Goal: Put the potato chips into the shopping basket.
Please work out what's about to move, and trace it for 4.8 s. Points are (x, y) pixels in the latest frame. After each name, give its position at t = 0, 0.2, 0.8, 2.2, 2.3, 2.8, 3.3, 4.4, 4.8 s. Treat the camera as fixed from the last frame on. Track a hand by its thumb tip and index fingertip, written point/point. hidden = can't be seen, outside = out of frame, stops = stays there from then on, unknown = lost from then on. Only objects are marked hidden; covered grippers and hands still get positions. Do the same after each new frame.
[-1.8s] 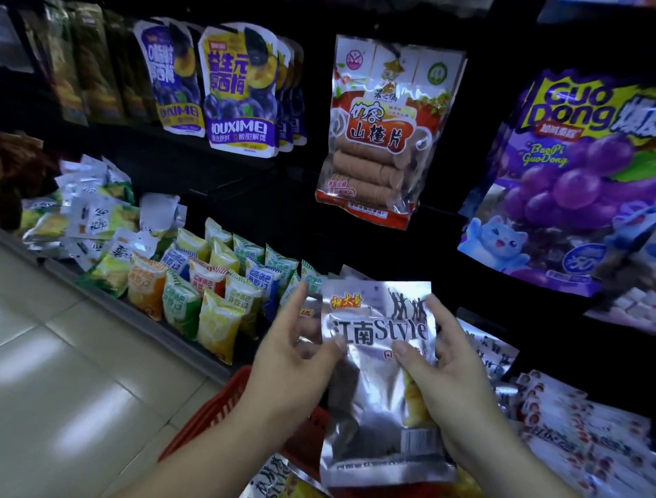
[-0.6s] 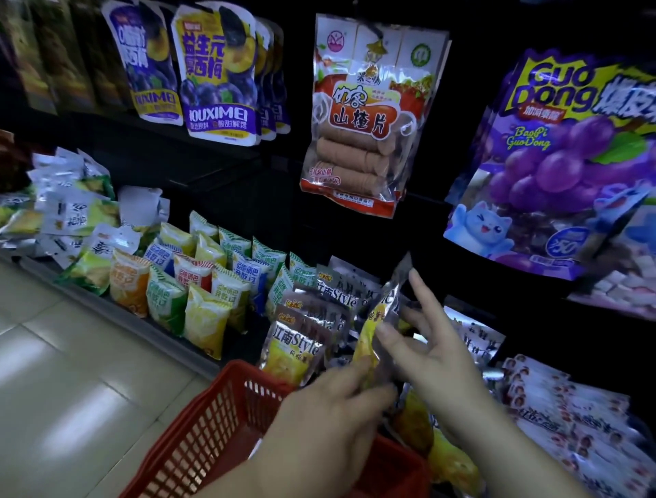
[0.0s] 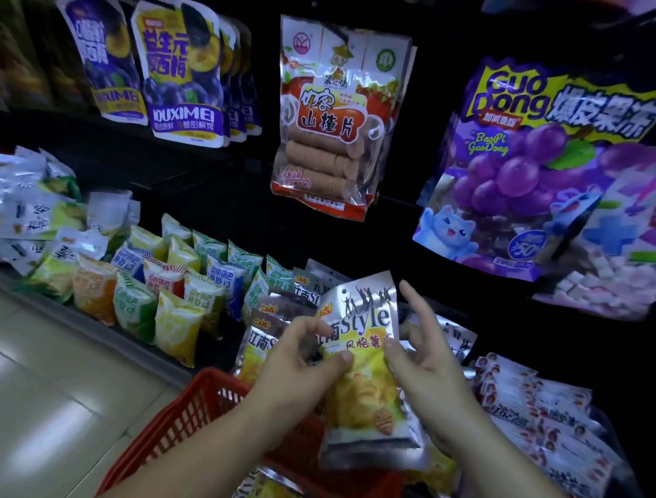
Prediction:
silver and yellow potato chip bag: (367, 372) (363, 378) (368, 302) (358, 320) (357, 320) hidden hidden hidden hidden
silver and yellow potato chip bag: hidden hidden hidden (354, 334) (357, 336) (351, 308) (315, 385) (312, 390) (316, 370)
left hand: (351, 354)/(334, 336) (352, 356)/(329, 331) (327, 309)/(336, 302) (349, 332)/(335, 341) (349, 331)/(326, 345) (333, 315)/(333, 281) (298, 339)/(276, 347) (292, 343)/(298, 274) (276, 315)/(270, 257)
right hand: (384, 337)/(399, 282) (380, 340)/(412, 280) (391, 294)/(395, 299) (378, 329)/(382, 310) (378, 328)/(382, 312) (365, 299)/(362, 298) (352, 324)/(372, 299) (315, 367)/(323, 332) (333, 340)/(328, 316)

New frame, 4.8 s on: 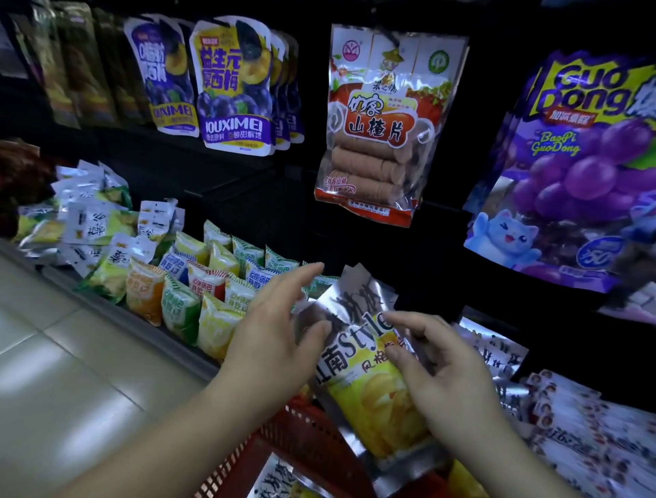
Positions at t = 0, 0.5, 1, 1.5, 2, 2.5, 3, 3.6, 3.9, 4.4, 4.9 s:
silver and yellow potato chip bag: (371, 380) (369, 362) (377, 334) (359, 317) (393, 325) (358, 389) (374, 359) (404, 351) (399, 359) (389, 367) (421, 307)
left hand: (327, 321)/(324, 262) (353, 350)/(333, 283) (352, 350)/(338, 302) (337, 353)/(332, 304) (396, 393)/(422, 376) (353, 350)/(344, 302) (340, 342)/(339, 308) (347, 371)/(360, 322) (368, 365)/(374, 328) (374, 356)/(351, 360) (368, 332)/(370, 315)
right hand: (386, 349)/(383, 324) (370, 366)/(380, 311) (393, 338)/(398, 310) (400, 361)/(394, 331) (398, 334)/(409, 289) (367, 368)/(373, 322) (385, 352)/(385, 327) (416, 360)/(413, 318) (401, 359)/(406, 314) (417, 351)/(451, 280) (440, 304)/(449, 291)

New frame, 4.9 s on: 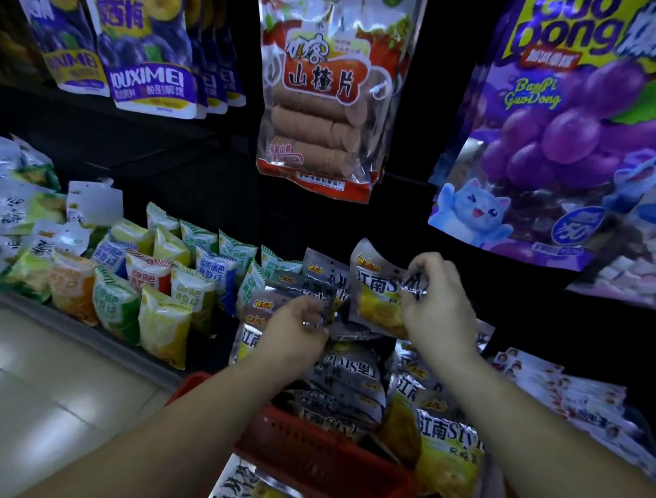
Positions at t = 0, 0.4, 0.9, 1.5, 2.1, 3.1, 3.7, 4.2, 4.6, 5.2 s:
silver and yellow potato chip bag: (381, 296) (360, 303) (362, 306) (358, 308) (358, 308) (358, 308) (358, 308) hidden hidden hidden
silver and yellow potato chip bag: (449, 452) (449, 452) (449, 452) (449, 452) (449, 452) (448, 453) (433, 409) (391, 431) (357, 398) (356, 391)
left hand: (325, 325)/(327, 305) (338, 336)/(341, 310) (337, 312)/(343, 298) (326, 393)/(339, 362) (319, 410)/(341, 383) (393, 399)/(392, 390) (426, 399)/(414, 392) (358, 416)/(318, 424) (327, 399)/(323, 366) (287, 370)/(263, 374)
right hand: (404, 290)/(413, 275) (394, 322)/(389, 313) (382, 303)/(386, 284) (369, 328)/(363, 310) (360, 412)/(359, 379) (427, 413)/(442, 400) (474, 371)/(497, 367) (417, 433)/(440, 415) (383, 450)/(388, 423) (379, 401)/(382, 368)

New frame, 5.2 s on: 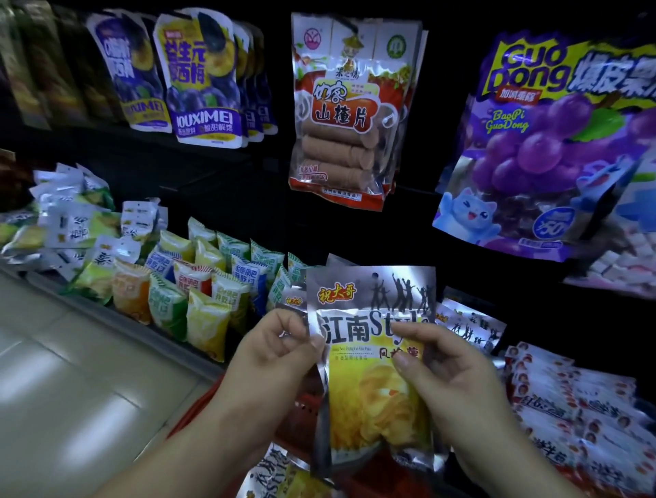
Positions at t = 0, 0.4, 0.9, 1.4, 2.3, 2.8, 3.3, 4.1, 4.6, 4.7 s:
silver and yellow potato chip bag: (375, 368) (360, 361) (379, 362) (353, 337) (371, 382) (401, 385) (446, 366) (429, 395) (431, 421) (429, 420)
silver and yellow potato chip bag: (421, 385) (421, 385) (421, 385) (421, 385) (421, 385) (421, 385) (421, 385) (421, 385) (421, 385) (437, 375)
left hand: (321, 334)/(305, 336) (333, 336)/(313, 333) (364, 386)/(347, 322) (373, 379)/(359, 328) (364, 401)/(334, 324) (401, 400)/(415, 331) (423, 358)/(412, 332) (392, 382)/(401, 371) (398, 394)/(402, 397) (396, 393)/(401, 396)
right hand: (392, 358)/(393, 329) (373, 398)/(379, 327) (386, 414)/(396, 330) (385, 401)/(360, 356) (378, 462)/(371, 355) (415, 337)/(421, 294) (457, 340)/(466, 304) (447, 378)/(450, 381) (461, 369)/(462, 374) (446, 386)/(454, 365)

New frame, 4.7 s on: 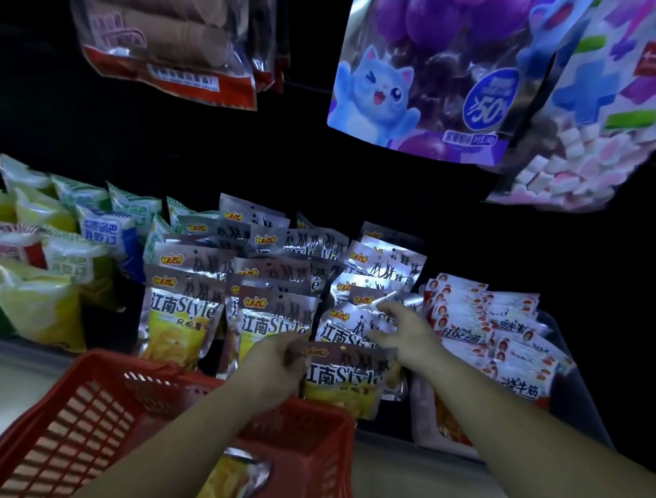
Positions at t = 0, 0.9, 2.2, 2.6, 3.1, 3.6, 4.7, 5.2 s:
silver and yellow potato chip bag: (344, 380) (351, 394) hidden hidden hidden (339, 407) stops
silver and yellow potato chip bag: (354, 327) (364, 324) (261, 377) (284, 367) (282, 399) (278, 303) (295, 356) (267, 398)
left hand: (307, 356)/(311, 359) (333, 380)/(323, 382) (178, 321)/(135, 249) (149, 294)/(195, 276) (260, 367)/(267, 284) (261, 374)/(238, 277) (311, 461)/(368, 442) (249, 368)/(231, 300)
right hand: (365, 336)/(375, 309) (373, 307)/(384, 306) (307, 351)/(318, 251) (312, 357)/(385, 209) (293, 389)/(327, 251) (319, 384)/(332, 274) (297, 354)/(290, 305) (311, 385)/(299, 311)

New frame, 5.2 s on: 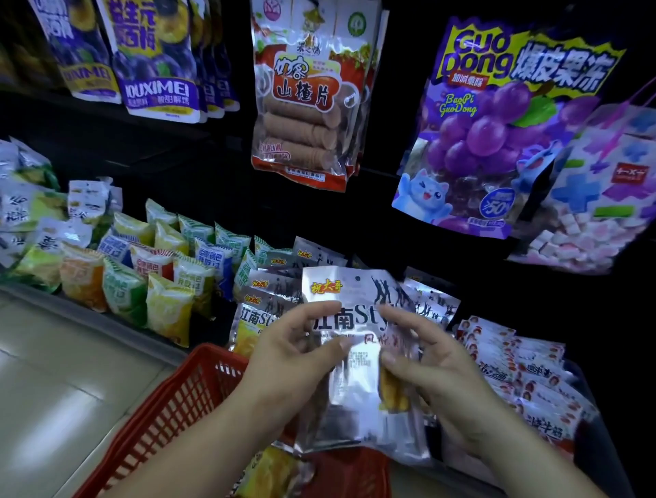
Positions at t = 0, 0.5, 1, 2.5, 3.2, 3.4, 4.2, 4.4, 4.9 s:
silver and yellow potato chip bag: (359, 361) (361, 365) (372, 333) (419, 328) (422, 356) (415, 365) (400, 383) (398, 384) hidden
silver and yellow potato chip bag: hidden hidden hidden (392, 334) (392, 334) (392, 334) (407, 348) (408, 341) (363, 375)
left hand: (352, 342)/(345, 306) (339, 328)/(340, 300) (338, 355)/(332, 310) (373, 334)/(368, 302) (384, 356)/(381, 332) (393, 366)/(389, 374) (399, 380)/(387, 371) (383, 352)/(376, 341) (338, 349)/(330, 303)
right hand: (381, 360)/(377, 317) (376, 355)/(381, 309) (382, 373)/(389, 303) (451, 301)/(460, 303) (393, 403)/(381, 388) (426, 354)/(412, 339) (417, 338)/(423, 332) (417, 327)/(424, 317) (385, 366)/(395, 294)

